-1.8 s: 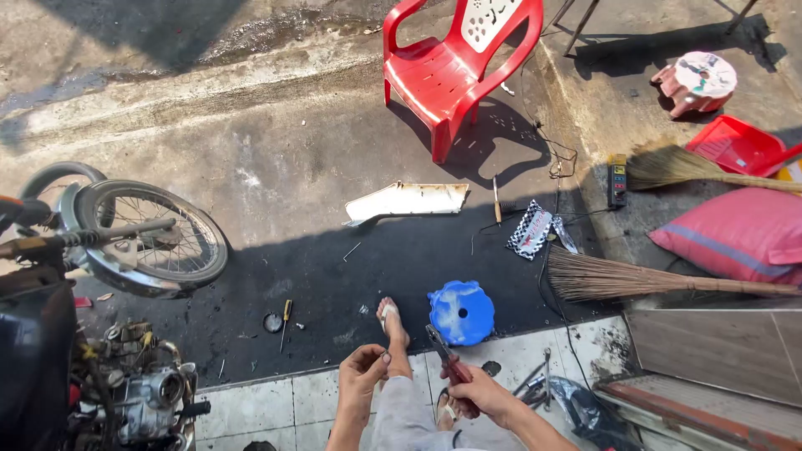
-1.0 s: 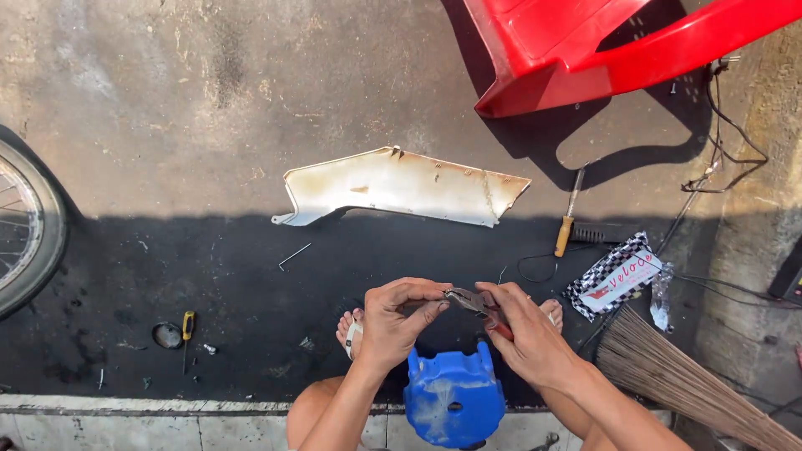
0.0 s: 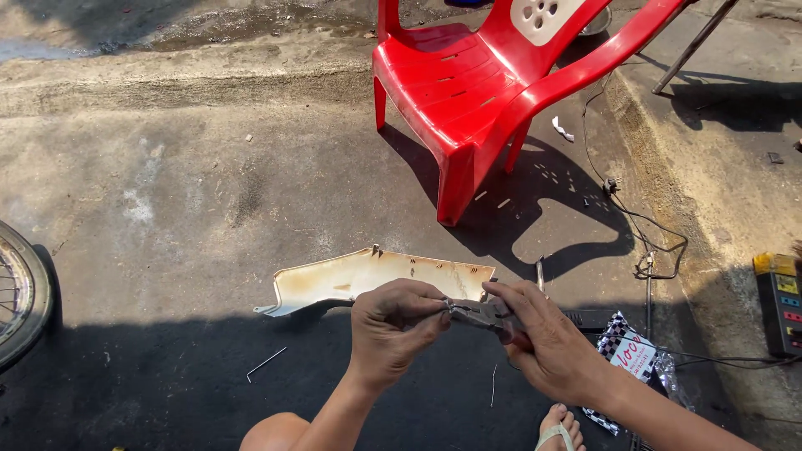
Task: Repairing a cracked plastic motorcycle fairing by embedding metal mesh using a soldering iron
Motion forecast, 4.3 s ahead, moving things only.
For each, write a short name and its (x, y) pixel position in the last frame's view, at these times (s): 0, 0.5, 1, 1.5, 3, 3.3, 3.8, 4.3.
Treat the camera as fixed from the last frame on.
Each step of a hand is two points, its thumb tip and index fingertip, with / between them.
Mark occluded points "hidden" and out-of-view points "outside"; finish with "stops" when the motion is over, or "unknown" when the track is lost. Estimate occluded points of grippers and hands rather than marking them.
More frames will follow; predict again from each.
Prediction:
red-handled pliers: (490, 317) (496, 318) (500, 330) (499, 330) (498, 334) (501, 338) (502, 348) (495, 345)
small piece of metal mesh: (449, 306) (450, 312) (451, 320) (453, 322) (454, 328) (455, 334) stops
left hand: (449, 322)/(441, 310) (448, 330)/(443, 316) (448, 340)/(444, 326) (450, 340)/(447, 328) (451, 347)/(447, 338) (452, 352)/(449, 341) (456, 359)/(451, 355) (455, 356)/(450, 344)
right hand: (517, 347)/(486, 283) (517, 340)/(490, 278) (517, 350)/(482, 294) (524, 351)/(491, 280) (522, 354)/(494, 291) (517, 352)/(492, 301) (514, 358)/(484, 324) (512, 360)/(474, 309)

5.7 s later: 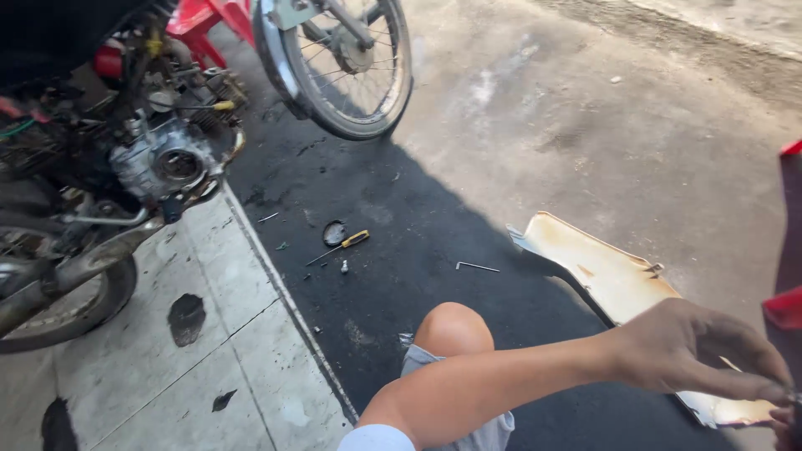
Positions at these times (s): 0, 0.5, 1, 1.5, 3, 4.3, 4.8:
red-handled pliers: hidden (700, 397) (650, 437) (767, 387) (798, 406) (796, 388) outside
small piece of metal mesh: hidden hidden (738, 303) (722, 297) (756, 362) hidden (781, 313)
left hand: (756, 395)/(777, 380) (728, 310)/(718, 302) (740, 315)/(725, 301) (721, 295)/(712, 291) (758, 363)/(757, 365) (427, 165)/(428, 165) (773, 314)/(774, 310)
right hand: (674, 391)/(661, 348) (709, 445)/(694, 405) outside outside/(799, 372) outside outside outside

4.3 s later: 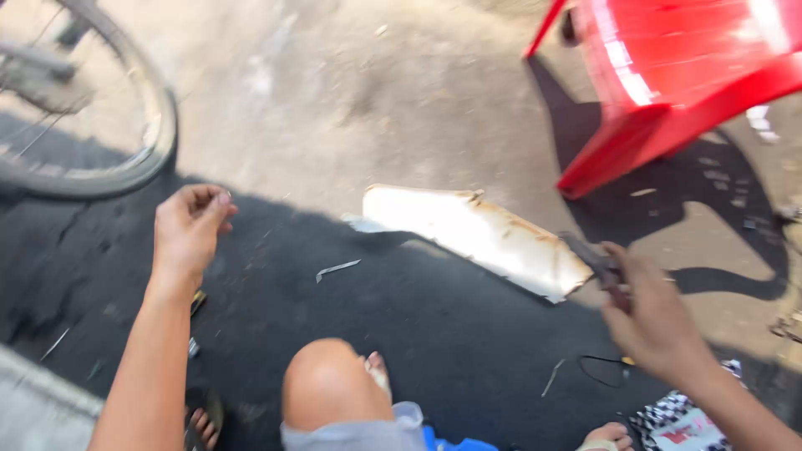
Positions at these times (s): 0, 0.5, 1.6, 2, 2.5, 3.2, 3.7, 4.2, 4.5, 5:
red-handled pliers: (604, 268) (615, 268) (616, 290) (617, 291) (617, 308) (560, 370) (647, 338) (653, 337) (658, 340) (663, 347)
small piece of metal mesh: hidden (565, 238) (581, 268) (580, 269) (570, 246) (565, 253) (595, 293) (612, 315) (621, 322) (623, 328)
left hand: (228, 210)/(230, 208) (560, 243)/(561, 235) (577, 277)/(582, 265) (576, 279)/(583, 266) (563, 257)/(563, 247) (567, 255)/(558, 250) (596, 289)/(588, 286) (612, 314)/(604, 311) (619, 322)/(611, 320) (623, 328)/(617, 330)
right hand: (620, 304)/(612, 246) (636, 303)/(645, 229) (643, 316)/(636, 248) (639, 318)/(622, 258) (627, 335)/(597, 285) (553, 393)/(555, 372) (677, 367)/(663, 302) (685, 348)/(673, 304) (686, 348)/(682, 307) (686, 352)/(669, 315)

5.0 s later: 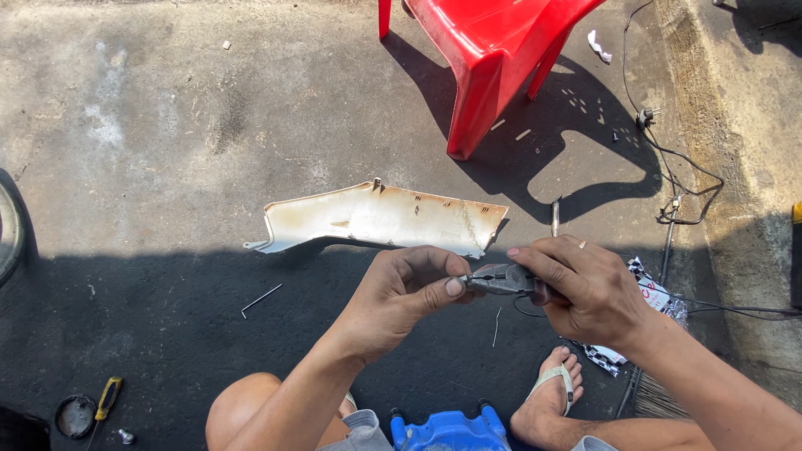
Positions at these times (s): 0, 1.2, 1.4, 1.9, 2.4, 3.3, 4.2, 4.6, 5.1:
red-handled pliers: (514, 281) (505, 290) (507, 289) (487, 257) (479, 243) (469, 318) (448, 326) (456, 339) (456, 339)
left hand: (462, 282)/(464, 283) (465, 292)/(467, 283) (462, 293)/(461, 282) (465, 254)/(458, 244) (414, 210)/(413, 207) (391, 227)/(391, 215) (394, 232)/(395, 226) (407, 233)/(401, 228) (358, 204)/(352, 203)
right hand: (534, 278)/(511, 250) (512, 298)/(493, 262) (508, 298)/(484, 265) unknown

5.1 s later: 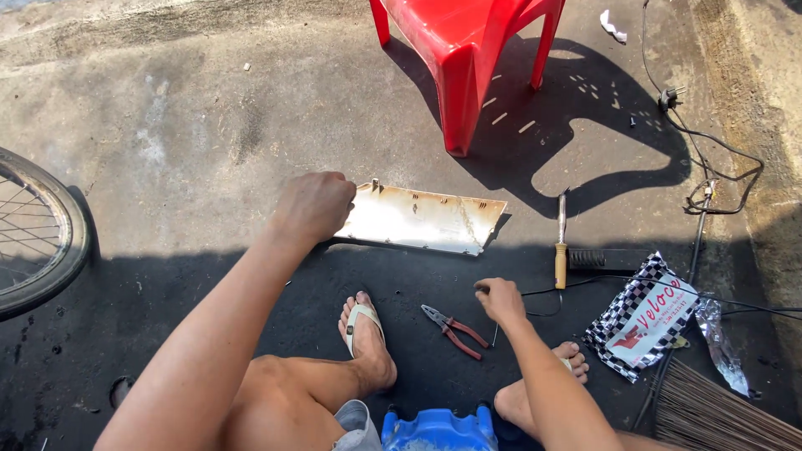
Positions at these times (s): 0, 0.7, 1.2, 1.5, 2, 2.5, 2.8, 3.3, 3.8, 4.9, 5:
white plastic motorcycle fairing: (381, 217) (370, 233) (370, 260) (343, 286) (373, 334) (387, 310) (389, 275) (298, 242) (291, 245) (310, 254) (309, 255)
wooden-handled soldering iron: (561, 242) (561, 242) (561, 242) (561, 242) (561, 242) (561, 242) (561, 242) (555, 240) (673, 205) (595, 179) (595, 181)
left hand: (346, 204)/(341, 203) (428, 205)/(431, 207) (440, 205)/(431, 214) (461, 209)/(445, 220) (482, 241)/(460, 253) (460, 228)/(440, 240) (427, 196)/(403, 207) (427, 188)/(400, 190) (446, 212)/(413, 212) (477, 275)/(452, 239) (477, 276)/(452, 239)
right hand: (478, 294)/(476, 287) (460, 283)/(460, 280) (517, 215)/(511, 211) (551, 245)/(539, 243) (565, 272)/(552, 271) (630, 194)/(626, 179) (584, 270)/(596, 272) (538, 267)/(549, 270) (660, 287)/(658, 257) (542, 262)/(568, 262) (543, 263)/(570, 262)

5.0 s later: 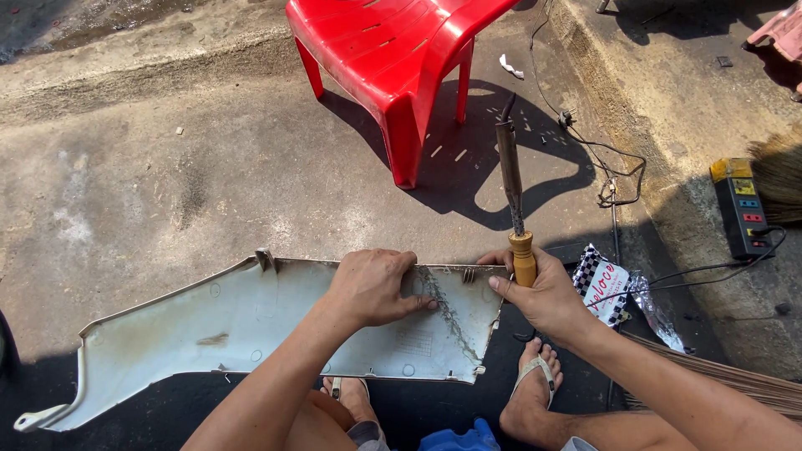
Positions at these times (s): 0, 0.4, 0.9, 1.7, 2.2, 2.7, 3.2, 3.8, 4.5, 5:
white plastic motorcycle fairing: (263, 319) (250, 324) (236, 342) (234, 347) (223, 352) (219, 351) (221, 351) (214, 346) (209, 350) (208, 350)
wooden-handled soldering iron: (515, 200) (514, 198) (489, 207) (488, 210) (476, 283) (459, 295) stops
left hand: (434, 304)/(404, 274) (433, 292)/(398, 278) (432, 302)/(388, 288) (396, 282)/(383, 280) (380, 256)/(361, 259) (374, 251)/(355, 253) (375, 252)/(355, 254) (376, 255)/(355, 257) stops
right hand: (489, 280)/(510, 274) (482, 278)/(506, 271) (474, 284)/(496, 275) (491, 268)/(507, 261) (555, 308)/(558, 275) (532, 316)/(537, 290) (529, 317)/(535, 296) stops

